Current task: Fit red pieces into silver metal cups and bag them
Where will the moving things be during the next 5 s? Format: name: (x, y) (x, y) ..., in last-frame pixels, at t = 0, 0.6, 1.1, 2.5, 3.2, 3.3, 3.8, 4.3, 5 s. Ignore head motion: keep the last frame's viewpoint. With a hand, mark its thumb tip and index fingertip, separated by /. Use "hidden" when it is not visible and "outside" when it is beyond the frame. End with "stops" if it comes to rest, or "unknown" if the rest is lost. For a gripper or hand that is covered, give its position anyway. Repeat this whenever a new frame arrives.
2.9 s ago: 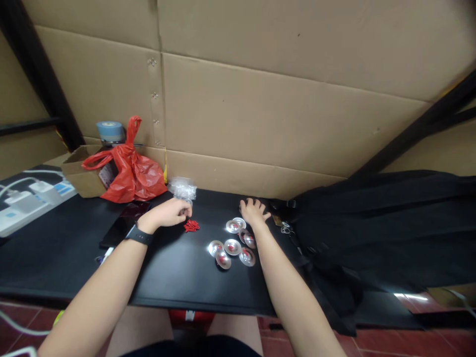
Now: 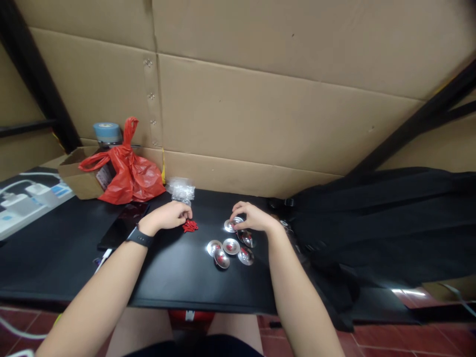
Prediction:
silver metal cup: (230, 226) (213, 208) (211, 211) (212, 211) (243, 203) (243, 203) (243, 204) hidden hidden
silver metal cup: (238, 222) (238, 222) (238, 222) (238, 222) (238, 222) (238, 222) (238, 222) (229, 214) (211, 207)
small red piece: hidden (213, 209) (213, 209) (201, 213) (191, 223) hidden hidden hidden hidden
small red piece: hidden hidden hidden hidden (236, 225) (236, 225) (236, 225) (229, 216) (210, 210)
left hand: (183, 218)/(190, 221) (209, 211)/(211, 208) (209, 211)/(210, 212) (196, 212)/(196, 215) (189, 223)/(190, 224) (186, 223)/(188, 224) (180, 217)/(187, 218) (186, 210)/(193, 211) (208, 212)/(208, 212)
right hand: (235, 229)/(231, 222) (217, 207)/(217, 207) (212, 230)/(210, 199) (209, 222)/(209, 204) (241, 206)/(245, 201) (241, 206)/(244, 202) (241, 208)/(244, 205) (230, 212)/(234, 217) (206, 217)/(214, 216)

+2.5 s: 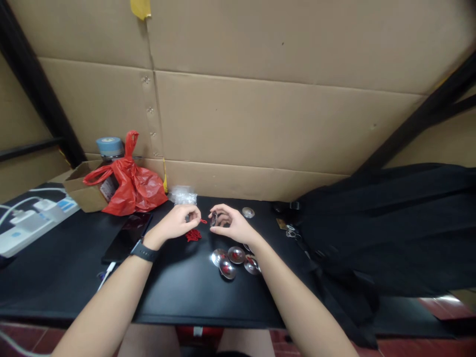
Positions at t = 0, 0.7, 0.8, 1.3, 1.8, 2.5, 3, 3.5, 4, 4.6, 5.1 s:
silver metal cup: (216, 218) (247, 208) (247, 208) (247, 210) hidden hidden hidden hidden hidden hidden hidden
silver metal cup: (242, 230) (242, 230) (242, 230) (242, 230) (233, 221) (212, 215) (238, 205) (247, 210) stops
silver metal cup: (252, 245) (252, 245) (252, 245) (252, 245) (252, 245) (252, 245) (252, 245) (252, 245) (252, 245) (226, 216) (210, 218)
small red piece: (204, 221) (194, 232) hidden hidden hidden hidden hidden hidden hidden hidden hidden
small red piece: hidden (241, 232) (241, 232) (241, 232) (233, 222) (212, 218) (195, 226) (194, 232) hidden hidden hidden
small red piece: hidden hidden hidden hidden hidden hidden (252, 247) (252, 247) (252, 247) (228, 217) (214, 220)
left hand: (198, 221)/(199, 224) (192, 232)/(193, 233) (189, 232)/(191, 233) (183, 226)/(190, 227) (189, 219)/(195, 220) (210, 220)/(210, 220) (194, 225)/(192, 227) (192, 231)/(192, 232) (193, 226)/(192, 228) (205, 223)/(208, 223) (208, 223)/(207, 225)
right hand: (211, 231)/(211, 212) (245, 212)/(248, 206) (244, 212)/(248, 207) (245, 214)/(248, 211) (233, 219)/(238, 224) (208, 226)/(217, 224) (229, 212)/(233, 204) (243, 214)/(244, 208) (248, 229)/(247, 223) (228, 219)/(231, 218) (210, 226)/(213, 216)

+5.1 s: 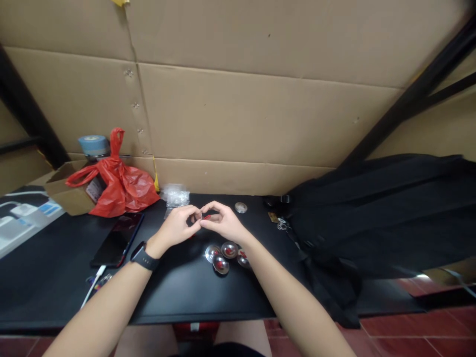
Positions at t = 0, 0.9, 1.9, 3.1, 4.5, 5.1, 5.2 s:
silver metal cup: (202, 216) (241, 206) (242, 208) hidden hidden hidden hidden
silver metal cup: (240, 237) (240, 237) (212, 214) (241, 205) (243, 208) stops
silver metal cup: (213, 254) (213, 254) (213, 254) (213, 254) (213, 254) (207, 246) (203, 231)
small red piece: (206, 217) (184, 228) hidden hidden hidden hidden hidden
small red piece: (242, 238) (242, 238) (215, 216) (188, 229) hidden hidden hidden
small red piece: hidden hidden hidden (215, 255) hidden hidden (204, 230)
left hand: (200, 221)/(200, 222) (183, 224)/(183, 228) (199, 221)/(203, 219) (189, 226)/(179, 231) (194, 226)/(188, 231) (195, 226)/(189, 232) (197, 224)/(194, 230)
right hand: (201, 224)/(205, 214) (239, 209)/(239, 206) (216, 214)/(220, 220) (237, 209)/(240, 205) (222, 257)/(217, 249) (210, 244)/(209, 245) (208, 232)/(208, 232)

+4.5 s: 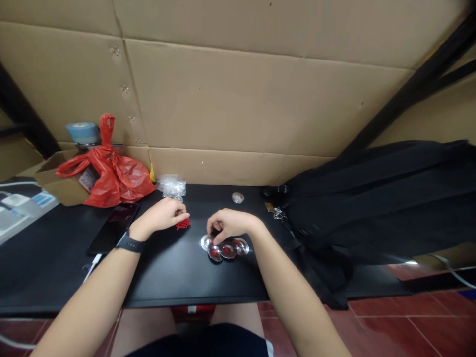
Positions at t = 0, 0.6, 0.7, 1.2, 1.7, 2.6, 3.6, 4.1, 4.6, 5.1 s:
silver metal cup: (207, 242) (201, 234) (196, 220) (195, 205) (229, 193) (240, 198) (240, 198) (240, 198) hidden hidden
silver metal cup: (215, 253) (215, 253) (215, 253) (215, 253) (215, 253) (215, 253) (205, 204) (202, 202) (233, 193) (236, 197)
small red piece: hidden hidden (199, 219) (199, 207) (185, 215) hidden hidden hidden hidden hidden
small red piece: (215, 253) (215, 253) (215, 253) (215, 253) (215, 253) (215, 253) (207, 219) (203, 201) (185, 207) hidden
left hand: (189, 215)/(183, 220) (190, 215)/(184, 221) (191, 213)/(189, 219) (195, 209)/(195, 209) (182, 212)/(181, 215) (185, 210)/(190, 213) (203, 208)/(206, 203) (198, 206)/(199, 207) (181, 207)/(180, 208) (182, 212)/(181, 216)
right hand: (217, 245)/(212, 237) (205, 233)/(204, 233) (203, 221)/(202, 221) (194, 215)/(199, 206) (227, 197)/(229, 192) (222, 230)/(216, 221) (204, 197)/(208, 203) (197, 209)/(204, 199) (228, 195)/(233, 192) (233, 198)/(238, 195)

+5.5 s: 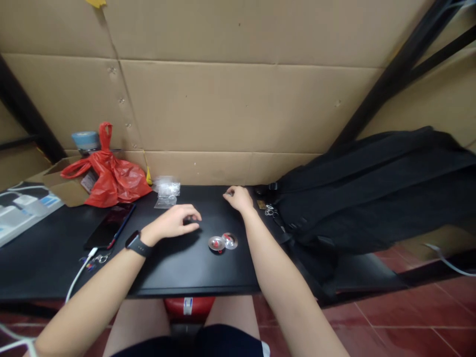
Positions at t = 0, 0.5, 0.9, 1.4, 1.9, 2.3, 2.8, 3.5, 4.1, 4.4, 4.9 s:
silver metal cup: (216, 243) (214, 240) (188, 199) (188, 200) (193, 193) (225, 190) (230, 194) (230, 195) (223, 197) (216, 198) (216, 198)
silver metal cup: (230, 240) (230, 240) (230, 240) (230, 240) (230, 240) (230, 240) (230, 240) (229, 243) (214, 241) (204, 228) (193, 208)
small red piece: (216, 245) (214, 240) (193, 200) (191, 201) (187, 198) (179, 211) hidden hidden hidden hidden hidden
small red piece: (229, 239) (229, 239) (229, 239) (229, 239) (229, 239) (229, 239) (229, 239) hidden hidden hidden (188, 206)
left hand: (198, 225)/(200, 223) (213, 235)/(212, 237) (187, 201)/(188, 201) (186, 201)/(187, 201) (183, 199)/(182, 200) (177, 211)/(175, 211) (174, 211)/(174, 212) (221, 245)/(232, 239) (214, 238)/(216, 242) (202, 223)/(204, 226) (187, 206)/(188, 200)
right hand: (225, 196)/(227, 194) (220, 191)/(220, 189) (193, 211)/(190, 195) (188, 209)/(188, 195) (192, 206)/(193, 190) (221, 195)/(224, 189) (227, 199)/(229, 193) (228, 201)/(229, 192) (224, 202)/(224, 196) (212, 204)/(211, 196) (187, 218)/(191, 208)

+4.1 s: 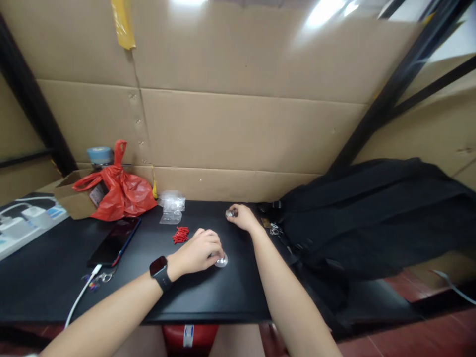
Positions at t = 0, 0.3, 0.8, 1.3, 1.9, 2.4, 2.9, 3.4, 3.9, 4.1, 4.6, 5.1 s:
silver metal cup: (221, 260) (210, 245) (199, 224) (194, 213) (227, 209) (228, 216) (229, 212) (228, 210) (228, 212) (227, 213) (225, 217) (224, 223)
small red piece: hidden hidden (196, 223) (195, 212) (185, 224) hidden hidden hidden hidden hidden hidden hidden
left hand: (222, 257)/(224, 260) (210, 240)/(212, 243) (195, 221)/(197, 215) (195, 217)/(192, 210) (182, 223)/(184, 224) (180, 222)/(184, 222) (182, 215)/(186, 215) (186, 217)/(191, 218) (185, 216)/(189, 210) (178, 210)/(179, 204) (169, 219)/(171, 216) (162, 266)/(164, 247)
right hand: (230, 218)/(230, 212) (218, 220)/(218, 212) (195, 234)/(199, 224) (194, 220)/(198, 207) (223, 213)/(226, 208) (227, 218)/(227, 213) (226, 216)/(228, 210) (227, 210)/(228, 208) (228, 210)/(228, 207) (227, 212)/(227, 209) (224, 221)/(229, 207) (224, 273)/(224, 253)

